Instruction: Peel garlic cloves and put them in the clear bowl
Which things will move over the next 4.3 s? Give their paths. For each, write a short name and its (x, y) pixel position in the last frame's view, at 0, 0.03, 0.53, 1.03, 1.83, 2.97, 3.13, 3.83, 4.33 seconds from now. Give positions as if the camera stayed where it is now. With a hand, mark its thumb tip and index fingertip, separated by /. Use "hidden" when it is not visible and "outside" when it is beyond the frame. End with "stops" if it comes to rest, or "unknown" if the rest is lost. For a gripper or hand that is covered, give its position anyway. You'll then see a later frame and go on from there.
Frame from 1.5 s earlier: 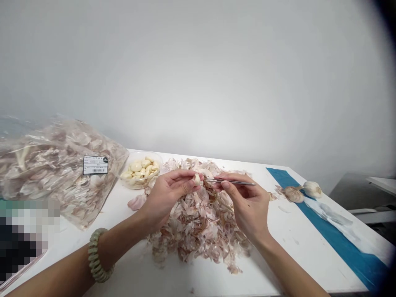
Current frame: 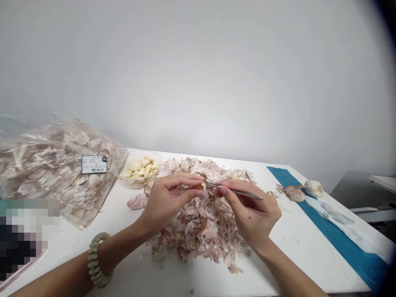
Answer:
garlic clove: (203, 185) (203, 185) (202, 183) (200, 188) (201, 191) (200, 197) (204, 202) (205, 201) (205, 198)
metal tweezers: (234, 191) (234, 191) (236, 203) (222, 221) (233, 216) (234, 212) (244, 208) (246, 194) (239, 186)
left hand: (205, 192)/(205, 183) (205, 192)/(206, 183) (202, 184)/(193, 159) (200, 183)/(206, 186) (204, 185)/(208, 191) (205, 188)/(211, 197) (208, 194)/(208, 210) (209, 193)/(214, 204) (208, 192)/(214, 189)
right hand: (222, 190)/(223, 184) (222, 190)/(223, 184) (225, 198)/(226, 193) (213, 217)/(212, 211) (227, 212)/(218, 206) (223, 208)/(220, 206) (230, 205)/(226, 204) (234, 191)/(235, 191) (225, 186)/(225, 183)

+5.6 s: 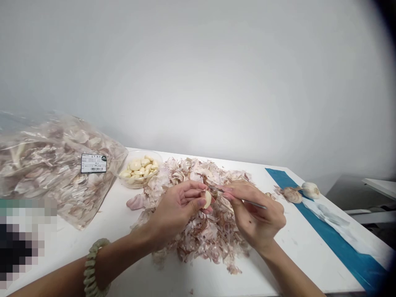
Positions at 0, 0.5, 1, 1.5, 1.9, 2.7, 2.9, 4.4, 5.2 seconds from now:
garlic clove: (207, 199) (216, 216) (205, 194) (198, 183) (199, 186) (200, 189) (201, 190) (204, 193) (208, 197)
metal tweezers: (240, 198) (250, 194) (231, 191) (232, 195) (233, 196) (234, 199) (235, 200) (242, 209) (248, 186)
left hand: (211, 197)/(208, 190) (221, 214)/(220, 206) (211, 202)/(209, 188) (199, 181)/(198, 175) (202, 183)/(206, 188) (204, 185)/(205, 185) (204, 186)/(209, 191) (211, 204)/(210, 186) (218, 206)/(213, 183)
right hand: (226, 196)/(225, 194) (235, 190)/(236, 189) (220, 192)/(217, 188) (221, 196)/(221, 192) (221, 196)/(221, 192) (222, 199)/(219, 196) (224, 200)/(221, 199) (229, 206)/(229, 203) (240, 184)/(237, 184)

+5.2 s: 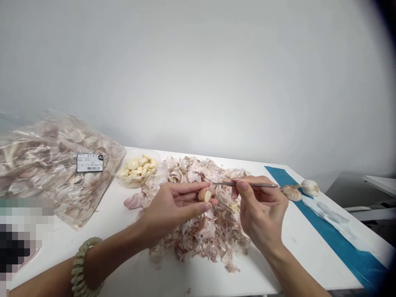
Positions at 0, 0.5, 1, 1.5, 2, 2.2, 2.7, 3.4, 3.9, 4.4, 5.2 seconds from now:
garlic clove: (205, 196) (203, 189) (199, 188) (200, 190) (202, 192) (201, 193) (202, 190) (201, 193) (205, 192) (202, 195) (202, 191)
metal tweezers: (245, 184) (250, 180) (231, 194) (232, 197) (234, 201) (235, 202) (234, 201) (234, 196) (236, 201) (237, 192) (250, 180)
left hand: (214, 205)/(211, 182) (209, 197)/(208, 180) (204, 195)/(204, 178) (206, 195)/(208, 183) (208, 200)/(210, 186) (208, 199)/(206, 185) (208, 197)/(204, 185) (206, 202)/(204, 181) (206, 200)/(208, 183) (208, 201)/(206, 185) (207, 196)/(205, 181)
right hand: (237, 182)/(235, 182) (238, 178)/(238, 175) (220, 194)/(218, 192) (220, 197)/(219, 194) (222, 199)/(219, 198) (222, 199)/(221, 198) (222, 199)/(221, 196) (221, 196)/(221, 193) (222, 200)/(222, 197) (227, 192)/(226, 190) (238, 177)/(236, 178)

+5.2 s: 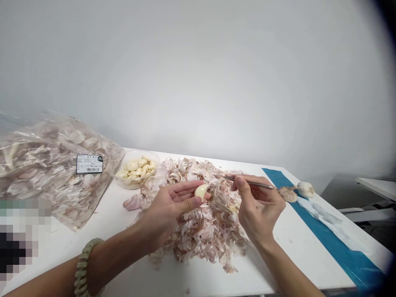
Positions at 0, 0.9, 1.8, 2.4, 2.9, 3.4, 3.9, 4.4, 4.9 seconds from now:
garlic clove: (201, 192) (195, 185) (197, 191) (197, 194) stops
metal tweezers: (247, 181) (225, 194) (228, 196) (231, 196) (231, 195) (233, 194) (238, 191) (234, 195) (233, 192)
left hand: (206, 197)/(204, 182) (199, 189)/(198, 176) (205, 201)/(200, 182) (206, 202)/(201, 185) (207, 207)/(202, 188) (207, 204)/(202, 186) (206, 196)/(203, 182) (206, 201)/(202, 184) (208, 205)/(203, 188)
right hand: (236, 179)/(234, 179) (213, 195)/(211, 189) (218, 194)/(219, 192) (220, 193)/(222, 191) (221, 194)/(221, 194) (222, 192)/(223, 191) (225, 189)/(226, 188) (223, 192)/(224, 191) (223, 190)/(223, 190)

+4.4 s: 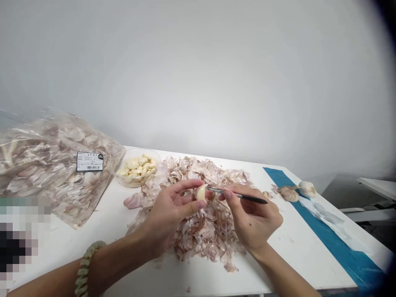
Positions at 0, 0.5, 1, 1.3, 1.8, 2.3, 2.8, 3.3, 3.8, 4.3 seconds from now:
metal tweezers: (237, 195) (235, 192) (238, 187) (240, 185) (231, 187) (229, 185) (231, 189) (232, 190) (233, 192) (234, 195)
left hand: (208, 201)/(203, 183) (210, 204)/(205, 188) (206, 196)/(205, 182) (203, 195)/(207, 184) (198, 191)/(196, 181) (199, 191)/(201, 182) (199, 191)/(201, 182) (201, 191)/(203, 181) stops
right hand: (225, 191)/(227, 190) (225, 189)/(225, 190) (226, 186)/(224, 187) (231, 184)/(230, 184) (220, 188)/(219, 185) (221, 186)/(219, 180) (222, 191)/(221, 187) (223, 191)/(221, 187) (222, 192)/(222, 188) (223, 194)/(222, 193)

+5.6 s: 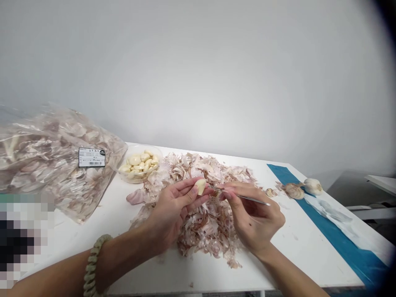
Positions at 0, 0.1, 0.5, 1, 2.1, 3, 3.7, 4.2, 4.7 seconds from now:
garlic clove: (200, 186) (201, 187) (202, 186) (202, 187) (203, 186) (205, 188) (208, 192) stops
metal tweezers: (239, 196) (239, 196) (238, 191) (239, 191) (237, 196) (243, 191) (245, 197) stops
left hand: (201, 188)/(203, 180) (201, 187)/(203, 180) (201, 188)/(205, 180) (202, 187)/(206, 180) (202, 186)/(207, 179) (206, 190)/(210, 187) (212, 194)/(212, 182) (213, 197)/(211, 184) (214, 197)/(212, 185)

